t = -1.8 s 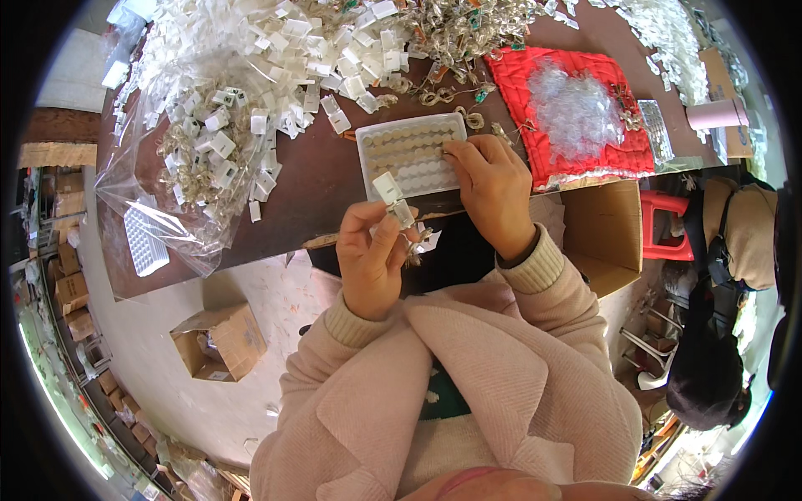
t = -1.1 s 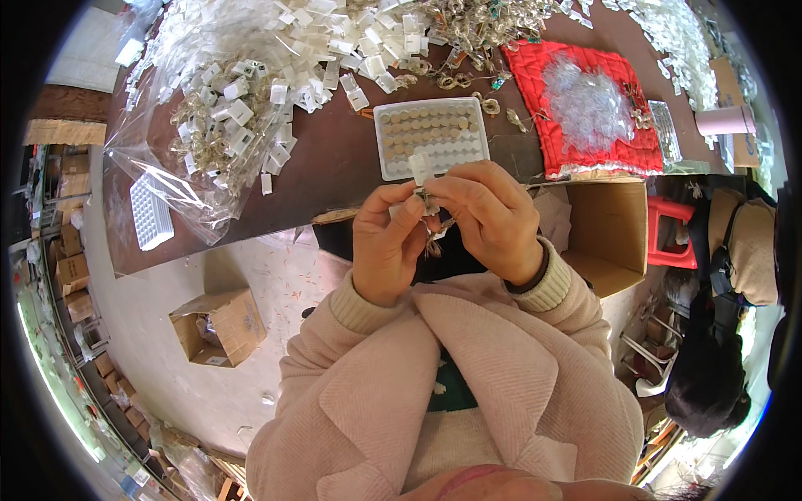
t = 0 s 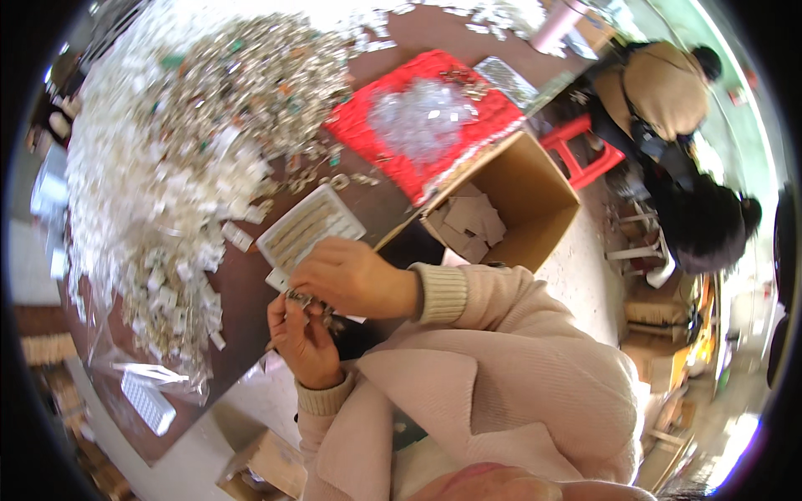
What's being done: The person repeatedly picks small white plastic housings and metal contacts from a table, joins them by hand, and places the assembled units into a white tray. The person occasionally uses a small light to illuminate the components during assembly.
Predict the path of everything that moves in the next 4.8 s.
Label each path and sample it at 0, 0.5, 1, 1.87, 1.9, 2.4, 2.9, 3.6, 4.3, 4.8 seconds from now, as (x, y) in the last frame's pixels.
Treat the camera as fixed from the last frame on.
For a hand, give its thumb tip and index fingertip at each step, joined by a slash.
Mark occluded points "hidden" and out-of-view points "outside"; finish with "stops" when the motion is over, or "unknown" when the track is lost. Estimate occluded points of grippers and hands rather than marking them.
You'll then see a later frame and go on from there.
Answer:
white hinged plastic housing with LED wire: (288, 289) (310, 285) (348, 278) (349, 292) (349, 292) (360, 281) (365, 277) (371, 270) (369, 280) (365, 281)
left hand: (288, 304)/(287, 295) (293, 291)/(304, 270) (337, 303)/(347, 292) (328, 298)/(338, 282) (329, 298)/(338, 283) (334, 285)/(347, 279) (346, 279)/(363, 272) (359, 271)/(367, 269) (352, 284)/(362, 273) (353, 289)/(351, 277)
right hand: (305, 288)/(299, 281) (338, 299)/(335, 285) (351, 268)/(336, 252) (364, 299)/(348, 291) (363, 299)/(348, 291) (389, 277)/(369, 261) (423, 172)/(420, 162) (424, 172)/(426, 167) (424, 156)/(421, 139) (382, 264)/(376, 259)

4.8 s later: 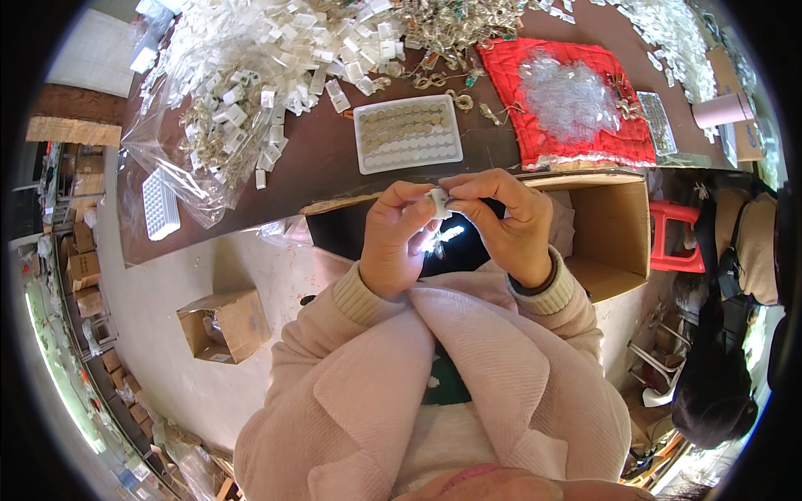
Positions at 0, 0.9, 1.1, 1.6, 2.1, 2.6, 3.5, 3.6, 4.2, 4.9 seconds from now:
white hinged plastic housing with LED wire: (437, 203) (424, 216) (427, 217) (414, 207) (413, 195) (397, 206) (327, 148) hidden hidden hidden
white hinged plastic housing: (337, 96) (337, 96) (337, 96) (337, 96) (337, 96) (337, 96) (337, 96) (337, 96) (347, 97) (419, 188)
coiled LED wire with green circuit board: (489, 113) (489, 113) (489, 113) (491, 115) (482, 213) (470, 201) (451, 184) (446, 189) (453, 191) (446, 222)
left hand: (422, 203)/(426, 191) (412, 214)/(412, 200) (416, 212)/(417, 199) (413, 196)/(420, 189) (433, 193)/(441, 163) (423, 200)/(424, 191) (350, 138)/(345, 123) (340, 122)/(339, 106) (336, 109)/(332, 107) (411, 204)/(413, 186)
right hand: (462, 197)/(460, 188) (442, 218)/(442, 206) (441, 215)/(442, 202) (490, 118)/(495, 103) (492, 222)/(481, 207) (443, 203)/(429, 182) (447, 177)/(448, 166) (445, 179)/(446, 169) (447, 179)/(449, 171) (444, 205)/(440, 188)

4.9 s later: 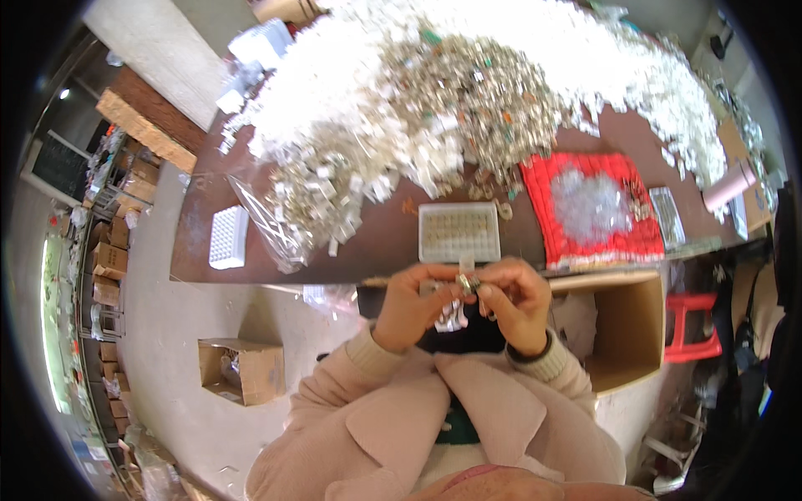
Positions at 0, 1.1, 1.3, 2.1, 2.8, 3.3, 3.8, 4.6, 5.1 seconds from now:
white hinged plastic housing: (465, 276) (440, 270) (433, 268) (428, 268) (427, 263) (429, 254) (432, 256) (407, 251) (418, 255)
coiled LED wire with green circuit board: (484, 301) (481, 291) (475, 296) (469, 281) (446, 298) (443, 289) (442, 294) (420, 287) (428, 294)
left hand: (457, 288)/(459, 275) (441, 294)/(431, 277) (437, 293)/(424, 274) (431, 291)/(419, 275) (419, 276)/(423, 266) (421, 270)/(425, 260) (426, 274)/(429, 263) (402, 266)/(407, 257) (413, 270)/(419, 262)
right hand: (483, 288)/(482, 276) (458, 301)/(458, 283) (449, 300)/(449, 282) (450, 293)/(460, 274) (482, 235)/(479, 223) (457, 261)/(453, 246) (452, 271)/(441, 258) (451, 244)/(440, 233) (436, 263)/(431, 256)

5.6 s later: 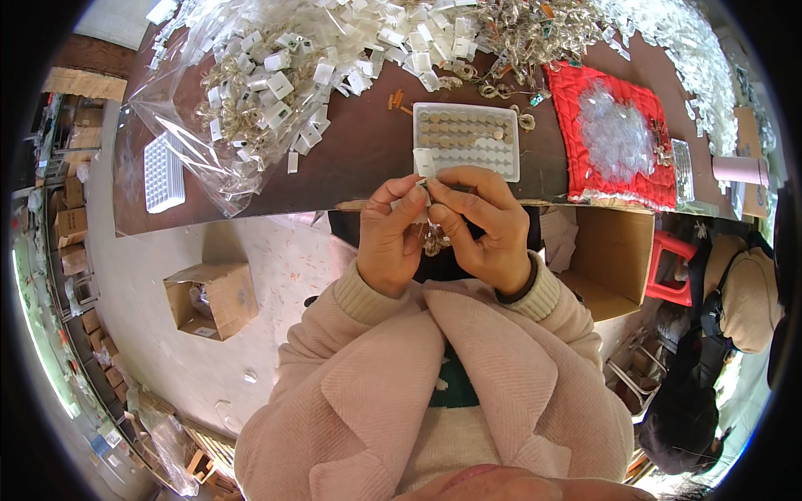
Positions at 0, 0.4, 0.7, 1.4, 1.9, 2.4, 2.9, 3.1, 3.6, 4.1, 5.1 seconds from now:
white hinged plastic housing: (425, 175) (437, 187) (437, 196) (426, 201) (465, 212) (480, 216) (475, 219) (476, 223) (332, 106) hidden hidden
coiled LED wire with green circuit board: (435, 239) (441, 252) (446, 254) (447, 249) (470, 259) (486, 263) (482, 264) (480, 266) (362, 145) hidden hidden
coiled LED wire with green circuit board: hidden hidden hidden hidden hidden hidden hidden hidden hidden (557, 104) (494, 196)
left hand: (409, 190)/(415, 177) (415, 199)/(426, 186) (411, 194)/(431, 186) (407, 190)/(432, 180) (451, 207)/(465, 201) (463, 212)/(473, 197) (460, 219)/(466, 203) (462, 221)/(467, 207) (327, 123)/(317, 97) (431, 176)/(434, 155) (385, 181)/(374, 157)
right hand: (437, 212)/(435, 186) (452, 177)/(442, 161) (445, 204)/(447, 187) (442, 215)/(439, 200) (583, 179)/(588, 165) (555, 193)/(560, 186) (494, 219)/(496, 211) (497, 219)/(499, 213) (551, 134)/(553, 116) (565, 109)/(567, 99) (505, 203)/(504, 190)

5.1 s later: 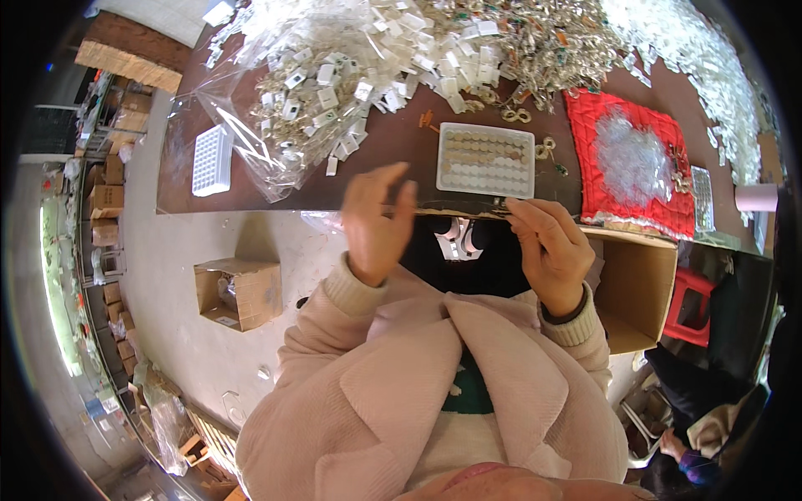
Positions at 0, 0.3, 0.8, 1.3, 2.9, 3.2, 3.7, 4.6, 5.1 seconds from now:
white hinged plastic housing: (332, 165) (330, 165) (401, 166) (452, 196) (419, 180) (436, 186) (429, 183) (443, 187) (422, 179)
coiled LED wire with green circuit board: (505, 208) (489, 212) (488, 209) (502, 222) (455, 222) (453, 228) (444, 231) (456, 237) (439, 229)
left hand: (411, 190)/(403, 168) (343, 173)/(327, 159) (385, 187)/(383, 171) (449, 223)/(442, 194) (420, 206)/(415, 190) (430, 210)/(424, 194) (420, 201)/(421, 187) (436, 204)/(436, 189) (415, 195)/(415, 184)
right hand: (515, 215)/(513, 202) (502, 220)/(498, 207) (489, 214)/(489, 200) (486, 220)/(484, 205) (453, 226)/(460, 203) (457, 221)/(452, 204) (494, 167)/(492, 156) (462, 201)/(456, 184) (469, 185)/(459, 169)

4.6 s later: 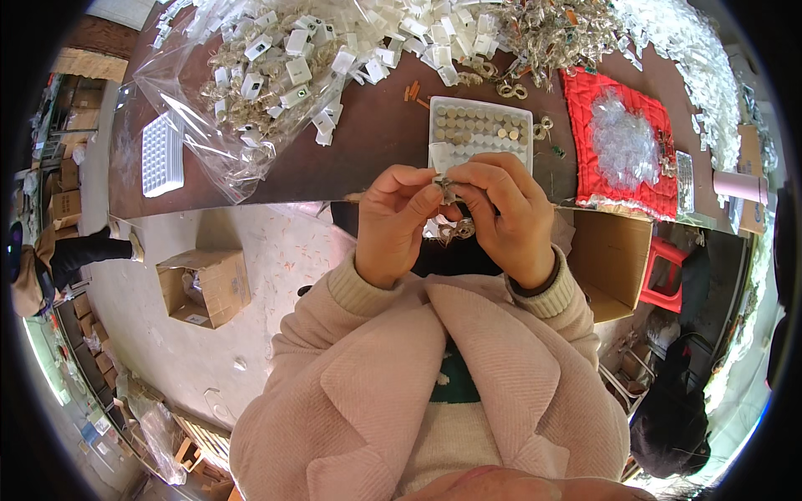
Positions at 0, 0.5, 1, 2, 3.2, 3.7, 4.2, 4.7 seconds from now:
white hinged plastic housing: (442, 174) (416, 164) (414, 163) (458, 192) (489, 209) (497, 213) (496, 212) (484, 211)
coiled LED wire with green circuit board: (454, 228) (433, 219) (433, 214) (454, 251) (492, 249) (497, 251) (500, 250) (487, 246)
left hand: (430, 191)/(429, 174) (404, 180)/(404, 168) (401, 179)/(400, 166) (434, 200)/(441, 191) (476, 199)/(484, 202) (483, 207)/(493, 200) (476, 215)/(479, 194) (468, 213)/(468, 194)
right hand: (461, 188)/(458, 171) (465, 169)/(457, 152) (452, 159)/(449, 148) (478, 183)/(465, 160) (596, 181)/(602, 168) (603, 169)/(605, 155) (516, 207)/(519, 196) (499, 206)/(501, 199)

